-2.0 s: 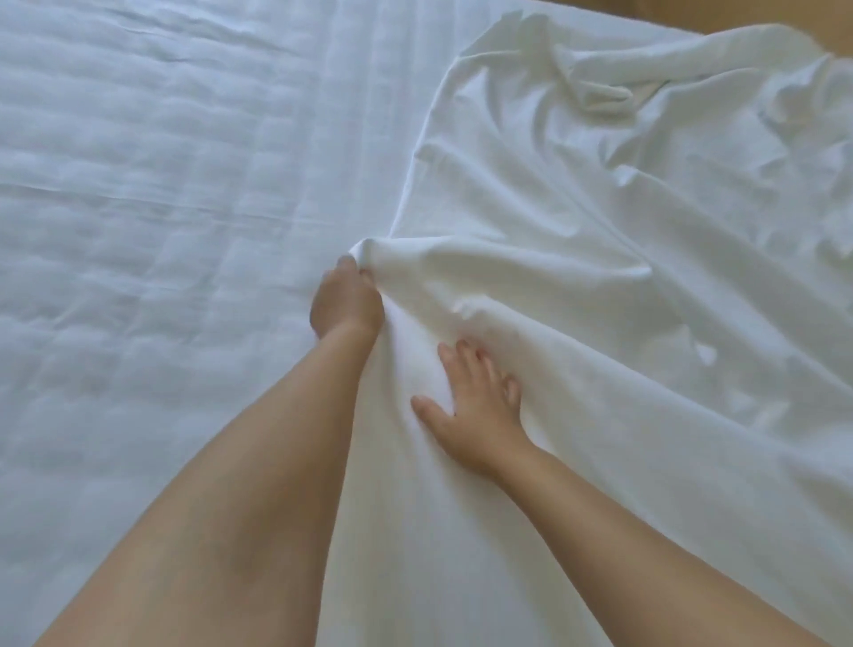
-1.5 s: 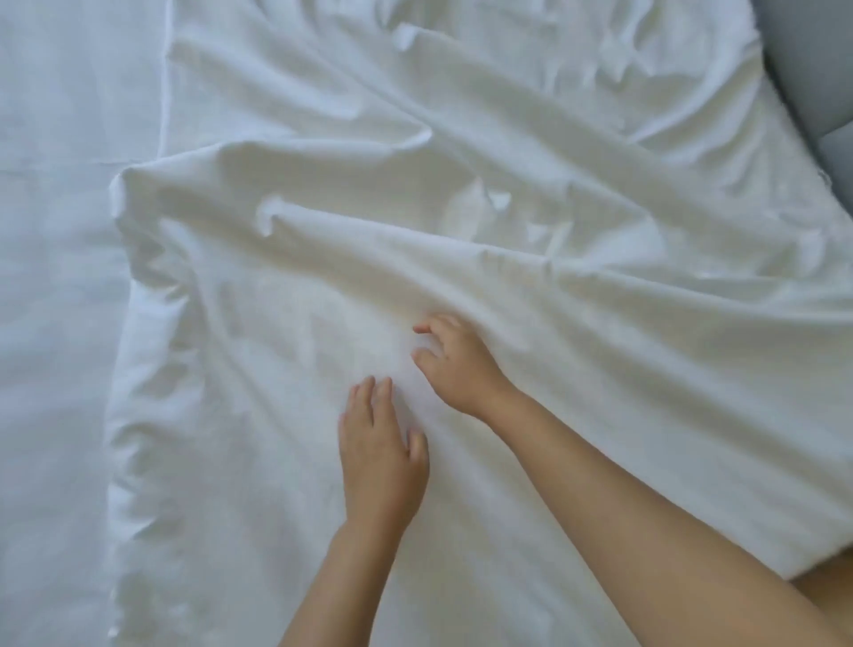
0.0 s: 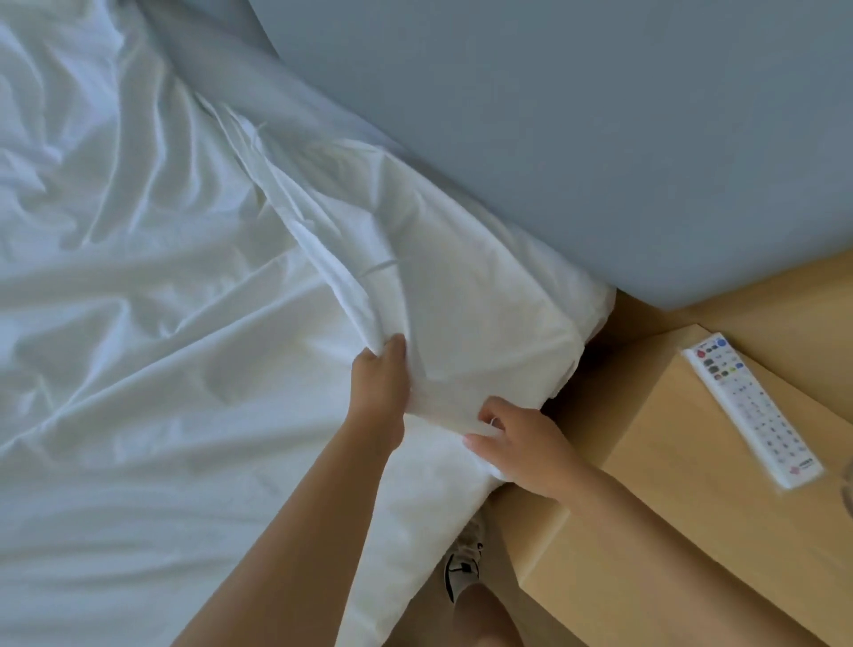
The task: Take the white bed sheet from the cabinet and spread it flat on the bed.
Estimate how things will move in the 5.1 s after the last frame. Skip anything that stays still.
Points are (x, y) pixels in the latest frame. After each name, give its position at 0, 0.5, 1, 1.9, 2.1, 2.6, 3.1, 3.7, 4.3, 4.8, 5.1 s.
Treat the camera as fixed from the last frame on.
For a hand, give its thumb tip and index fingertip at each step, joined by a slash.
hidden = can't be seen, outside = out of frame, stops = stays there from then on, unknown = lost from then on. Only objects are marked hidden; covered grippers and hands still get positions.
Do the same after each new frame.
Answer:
white bed sheet: (240, 307) (80, 478) outside outside outside outside outside outside outside outside outside
left hand: (394, 338)/(405, 343) outside/(89, 613) outside unknown
right hand: (464, 431)/(481, 431) outside/(229, 579) outside outside outside outside outside outside outside outside outside

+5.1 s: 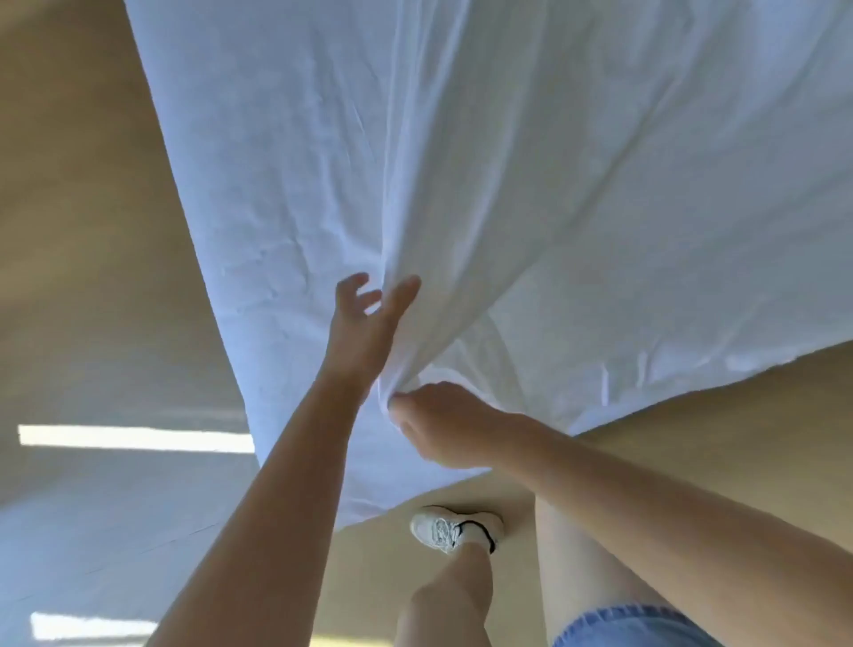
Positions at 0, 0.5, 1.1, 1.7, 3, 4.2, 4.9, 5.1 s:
white bed sheet: (600, 173) (529, 225) (383, 294) (376, 339) (381, 195) (283, 27) outside outside
left hand: (409, 277)/(374, 276) (258, 374)/(262, 378) (245, 351)/(298, 309) (204, 341)/(214, 333) (184, 106)/(225, 87) (167, 6)/(160, 9) outside outside
right hand: (407, 411)/(405, 422) (423, 262)/(497, 271) (124, 418)/(129, 437) (312, 527)/(291, 527) (284, 146)/(339, 185) outside outside outside

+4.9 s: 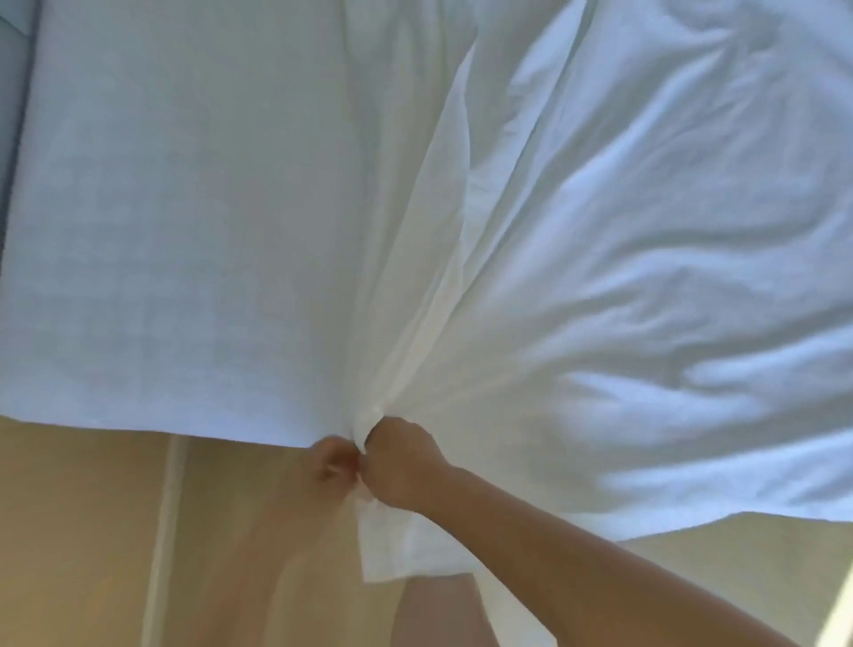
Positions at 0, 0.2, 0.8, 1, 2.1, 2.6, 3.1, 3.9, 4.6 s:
white bed sheet: (600, 240) (538, 249) (338, 269) (348, 243) (76, 221) (106, 243) (69, 258) (173, 276) (398, 282)
left hand: (344, 462)/(353, 476) (393, 360)/(372, 338) (174, 453)/(176, 431) (204, 351)/(192, 324) outside (11, 335)/(25, 349) outside (114, 419)/(102, 427) (358, 390)/(340, 375)
right hand: (372, 448)/(375, 469) (332, 478)/(327, 488) (232, 311)/(299, 311) (255, 289)/(308, 295) outside/(36, 339) (25, 328)/(76, 318) (13, 369)/(44, 336) (137, 402)/(144, 405) (404, 407)/(403, 422)

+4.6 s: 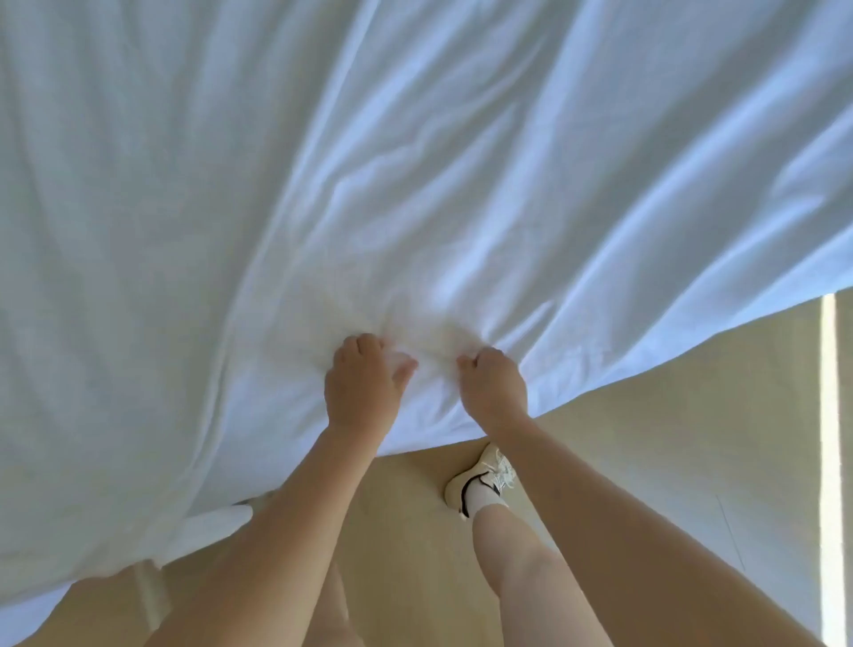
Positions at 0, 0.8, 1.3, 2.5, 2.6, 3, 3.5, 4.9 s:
white bed sheet: (400, 213) (805, 30) outside outside outside outside outside outside
left hand: (407, 357)/(372, 352) (772, 259)/(719, 240) outside outside outside outside outside outside
right hand: (467, 355)/(472, 373) outside outside outside outside outside outside outside

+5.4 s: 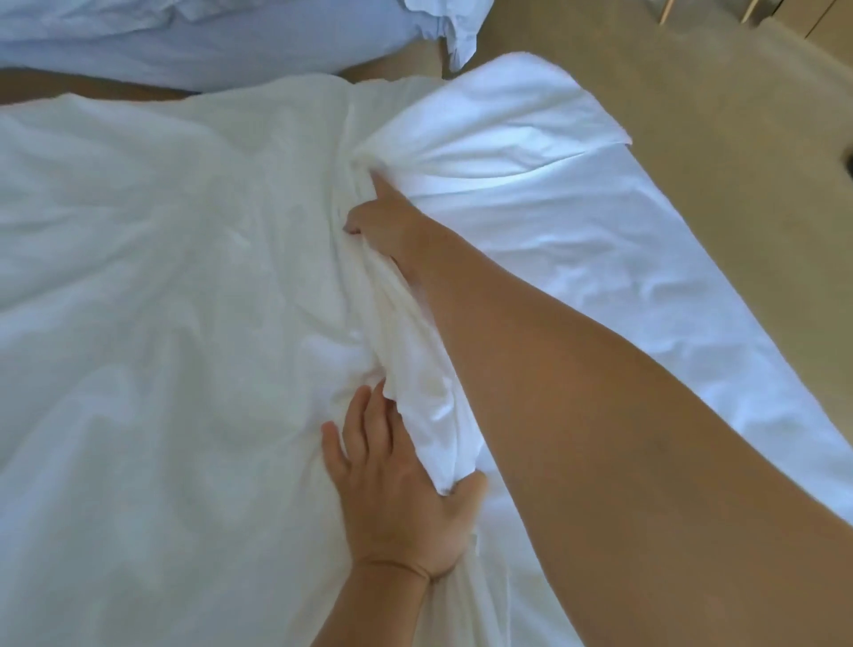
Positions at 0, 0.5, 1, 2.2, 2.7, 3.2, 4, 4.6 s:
white bed sheet: (240, 307) (213, 291) (153, 441) hidden hidden hidden hidden hidden
left hand: (456, 468)/(399, 420) (465, 470)/(407, 402) (477, 451)/(400, 369) unknown
right hand: (349, 225)/(360, 172) (379, 137)/(423, 150) (446, 548)/(465, 399) unknown

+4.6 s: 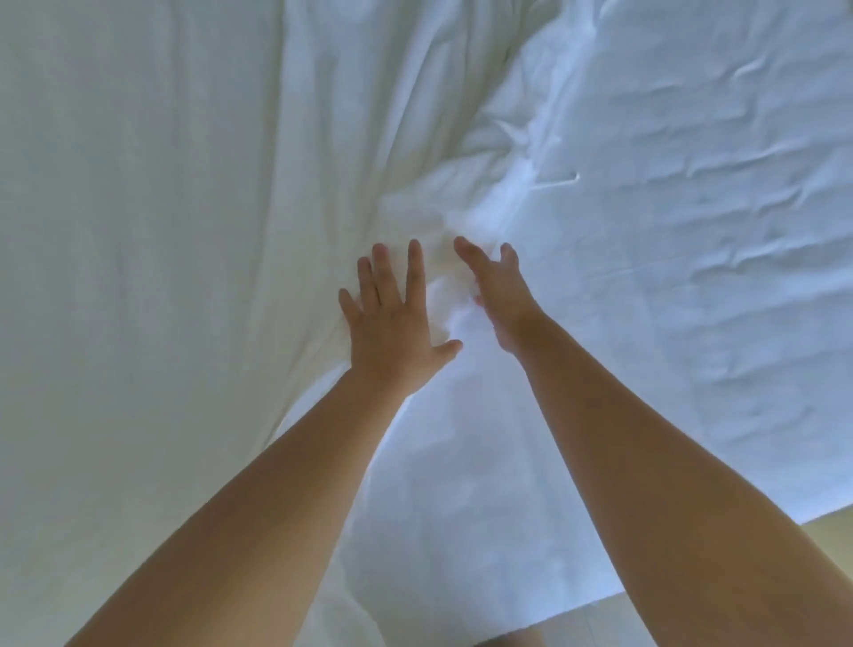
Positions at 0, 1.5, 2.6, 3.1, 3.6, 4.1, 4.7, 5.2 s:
white bed sheet: (240, 227) outside outside outside outside outside outside outside
left hand: (458, 336)/(406, 236) (288, 1)/(292, 24) (158, 239)/(72, 196) (16, 403)/outside outside outside outside outside
right hand: (454, 234)/(489, 242) outside (96, 471)/(216, 374) outside/(112, 604) outside outside outside outside

